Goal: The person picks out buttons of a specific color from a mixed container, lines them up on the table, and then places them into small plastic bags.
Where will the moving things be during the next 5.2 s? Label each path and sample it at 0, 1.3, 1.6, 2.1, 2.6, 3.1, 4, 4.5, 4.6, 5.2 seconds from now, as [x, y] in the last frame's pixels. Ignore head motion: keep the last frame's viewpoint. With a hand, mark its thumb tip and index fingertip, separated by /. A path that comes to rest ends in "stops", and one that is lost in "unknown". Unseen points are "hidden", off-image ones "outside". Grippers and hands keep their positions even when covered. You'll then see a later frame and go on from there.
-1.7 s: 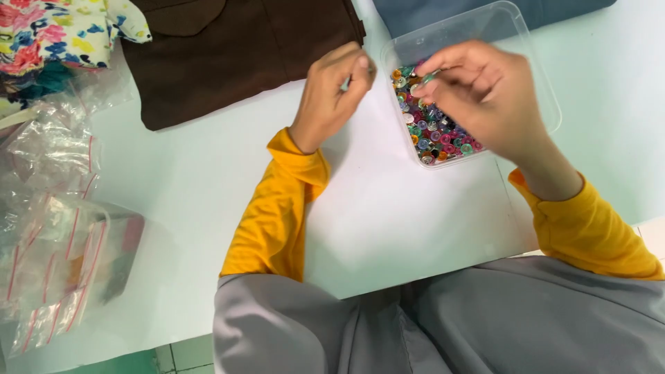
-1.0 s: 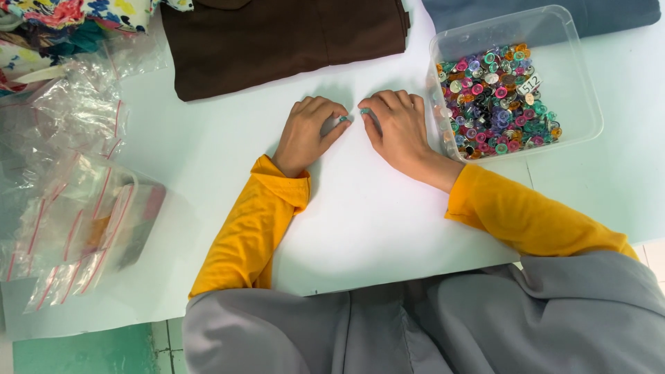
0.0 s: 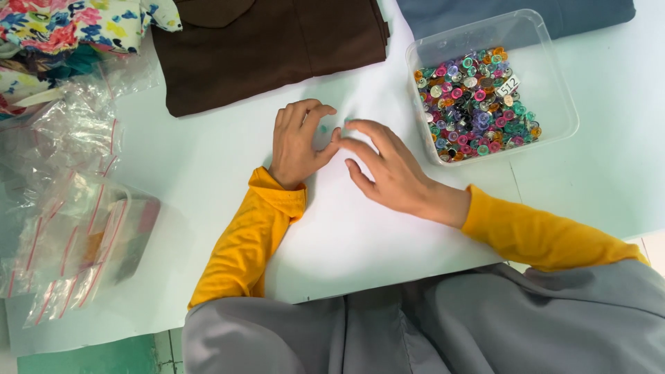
teal button: [347, 122] [347, 122] [347, 122] [347, 122] [347, 122] [347, 122] [347, 122] [347, 122] [347, 122] [359, 114]
teal button: hidden hidden [480, 47] [290, 99] hidden hidden hidden hidden hidden hidden
teal button: hidden hidden [505, 36] [346, 116] [298, 131] stops
left hand: [335, 129]/[334, 113] [463, 65]/[465, 69] [491, 44]/[471, 57] [292, 98]/[298, 87] [281, 133]/[280, 130] [275, 126]/[278, 123] [297, 140]/[289, 124] [296, 139]/[290, 133] [294, 138]/[288, 133] [278, 140]/[277, 130]
right hand: [348, 158]/[337, 141] [485, 73]/[484, 75] [509, 42]/[492, 37] [354, 120]/[340, 114] [304, 129]/[299, 129] [309, 128]/[297, 119] [328, 131]/[326, 122] [332, 132]/[324, 114] [340, 132]/[334, 111] [358, 121]/[355, 111]

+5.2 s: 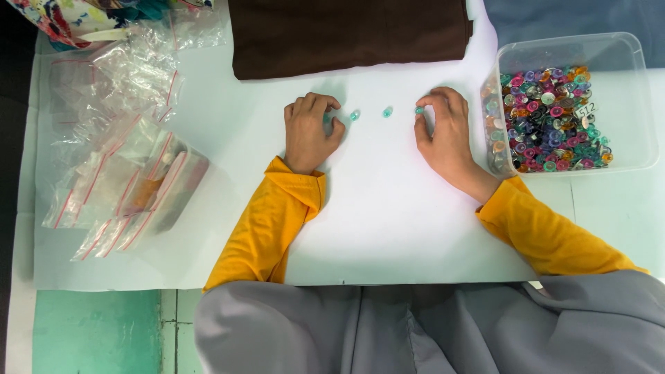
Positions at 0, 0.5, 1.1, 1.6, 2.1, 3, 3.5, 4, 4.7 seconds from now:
teal button: hidden hidden hidden hidden hidden hidden hidden [535, 109] [385, 137]
teal button: hidden hidden hidden hidden hidden hidden hidden [538, 118] [417, 186]
left hand: [334, 121]/[336, 111] [339, 122]/[342, 108] [470, 143]/[474, 127] [499, 128]/[502, 137] [505, 134]/[498, 128] [490, 141]/[491, 144] [507, 124]/[491, 130] [530, 110]/[552, 104] [388, 142]/[388, 123]
right hand: [420, 116]/[421, 106] [418, 122]/[423, 99] [502, 127]/[490, 114] [525, 155]/[531, 150] [529, 148]/[513, 143] [519, 161]/[520, 160] [519, 162]/[510, 161] [547, 132]/[547, 114] [428, 192]/[420, 180]

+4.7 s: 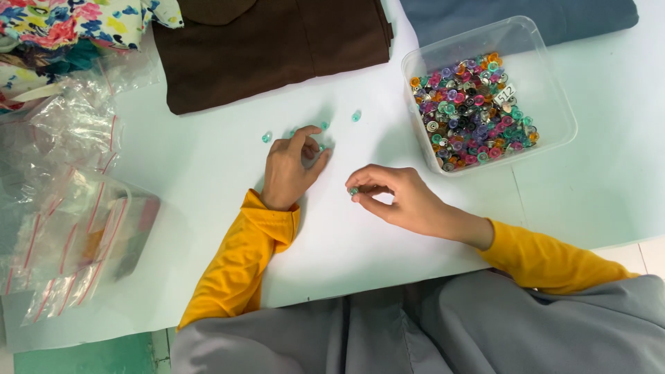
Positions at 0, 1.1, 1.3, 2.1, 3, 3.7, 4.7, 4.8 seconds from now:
teal button: [321, 148] [333, 133] [332, 132] [325, 130] stops
teal button: [353, 191] [358, 123] [358, 122] hidden [351, 122] stops
teal button: hidden hidden hidden hidden hidden [434, 93] [267, 147] [264, 147]
teal button: hidden hidden hidden hidden hidden [481, 71] [305, 139] [304, 139]
left hand: [325, 152]/[319, 133] [333, 144]/[322, 130] [330, 141]/[325, 132] [396, 145]/[396, 132] [427, 128]/[429, 136] [445, 101]/[444, 85] [263, 155]/[258, 145] [263, 157]/[258, 149]
right hand: [360, 197]/[349, 187] [359, 130]/[356, 119] [360, 131]/[357, 118] [441, 106]/[434, 103] [454, 115]/[452, 115] [491, 76]/[475, 68] [304, 141]/[299, 136] [302, 142]/[298, 135]

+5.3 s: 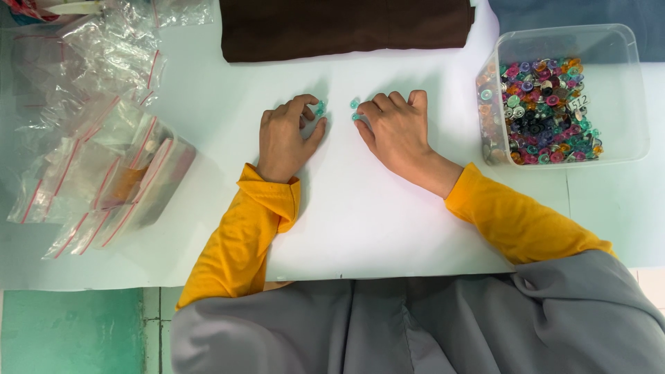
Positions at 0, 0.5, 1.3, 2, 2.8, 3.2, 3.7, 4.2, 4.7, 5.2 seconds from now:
teal button: hidden hidden hidden hidden hidden hidden [397, 80] [333, 105] [290, 121] [290, 122]
teal button: hidden hidden hidden hidden hidden hidden [468, 102] [298, 102] [295, 118] [290, 120]
white paper tag numbered 512: hidden hidden hidden [565, 78] [554, 86] [553, 86] [551, 86] [551, 86] hidden hidden
left hand: [321, 122]/[316, 105] [333, 113]/[331, 98] [513, 137]/[539, 95] [561, 88]/[549, 96] [559, 89]/[570, 75] [581, 87]/[578, 89] [391, 84]/[398, 77] [291, 131]/[282, 115] [293, 128]/[291, 119] [267, 118]/[262, 108]
right hand: [361, 118]/[363, 112] [435, 90]/[445, 89] [568, 135]/[559, 98] [590, 94]/[585, 68] [572, 115]/[564, 105] [574, 102]/[576, 114] [445, 110]/[447, 101] [307, 106]/[299, 97] [308, 117]/[300, 112] [282, 112]/[273, 102]

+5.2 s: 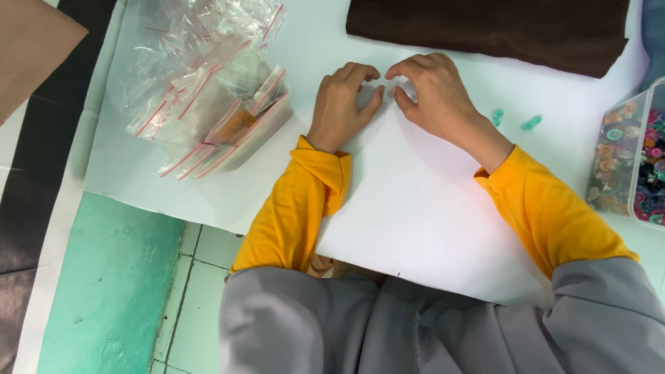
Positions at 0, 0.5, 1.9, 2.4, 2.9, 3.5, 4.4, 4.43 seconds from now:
small clear zip bag: hidden hidden [317, 51] [389, 66] [416, 93] [402, 99] stops
left hand: [379, 91]/[378, 79] [280, 63]/[278, 46] [313, 52]/[311, 37] [384, 81]/[379, 92] [436, 115]/[422, 104] [429, 113]/[410, 63] [427, 118]/[416, 68] [427, 119]/[416, 68]
right hand: [395, 89]/[389, 76] [307, 65]/[296, 44] [326, 53]/[322, 49] [413, 83]/[404, 79] [441, 93]/[448, 87] [427, 94]/[434, 84] [425, 91]/[422, 95] [427, 89]/[424, 94]

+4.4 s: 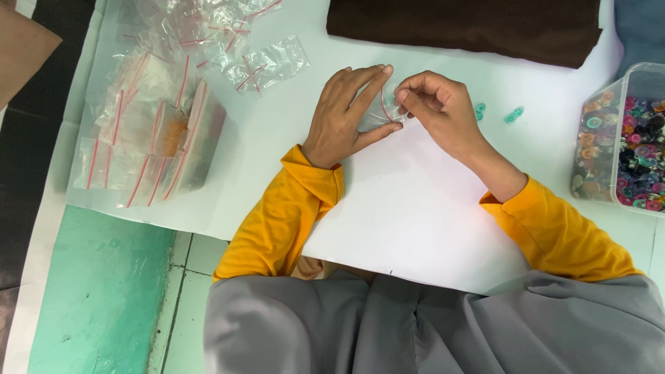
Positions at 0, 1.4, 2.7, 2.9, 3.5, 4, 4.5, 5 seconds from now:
teal button: [408, 98] [408, 98] [408, 98] [407, 95] [402, 86] [397, 76] [363, 143] [411, 119]
teal button: hidden hidden hidden hidden hidden [396, 80] [366, 146] [415, 122]
teal button: hidden hidden [354, 149] [356, 148] [347, 134] [351, 147] [348, 146] [395, 121]
teal button: hidden hidden [380, 90] [362, 103] [355, 132] [360, 146] [355, 147] [404, 123]
small clear zip bag: [378, 104] [355, 91] [358, 121] [360, 120] [349, 101] [361, 120] [364, 122] [412, 92]
left hand: [403, 122]/[388, 74] [342, 67]/[371, 62] [355, 94]/[389, 104] [354, 94]/[392, 106] [332, 65]/[372, 65] [358, 98]/[391, 105] [357, 90]/[395, 94] [408, 49]/[443, 60]
right hand: [400, 93]/[398, 98] [391, 113]/[376, 113] [390, 89]/[380, 85] [399, 85]/[387, 83] [411, 104]/[400, 102] [397, 83]/[392, 68] [419, 81]/[420, 65] [451, 109]/[438, 106]

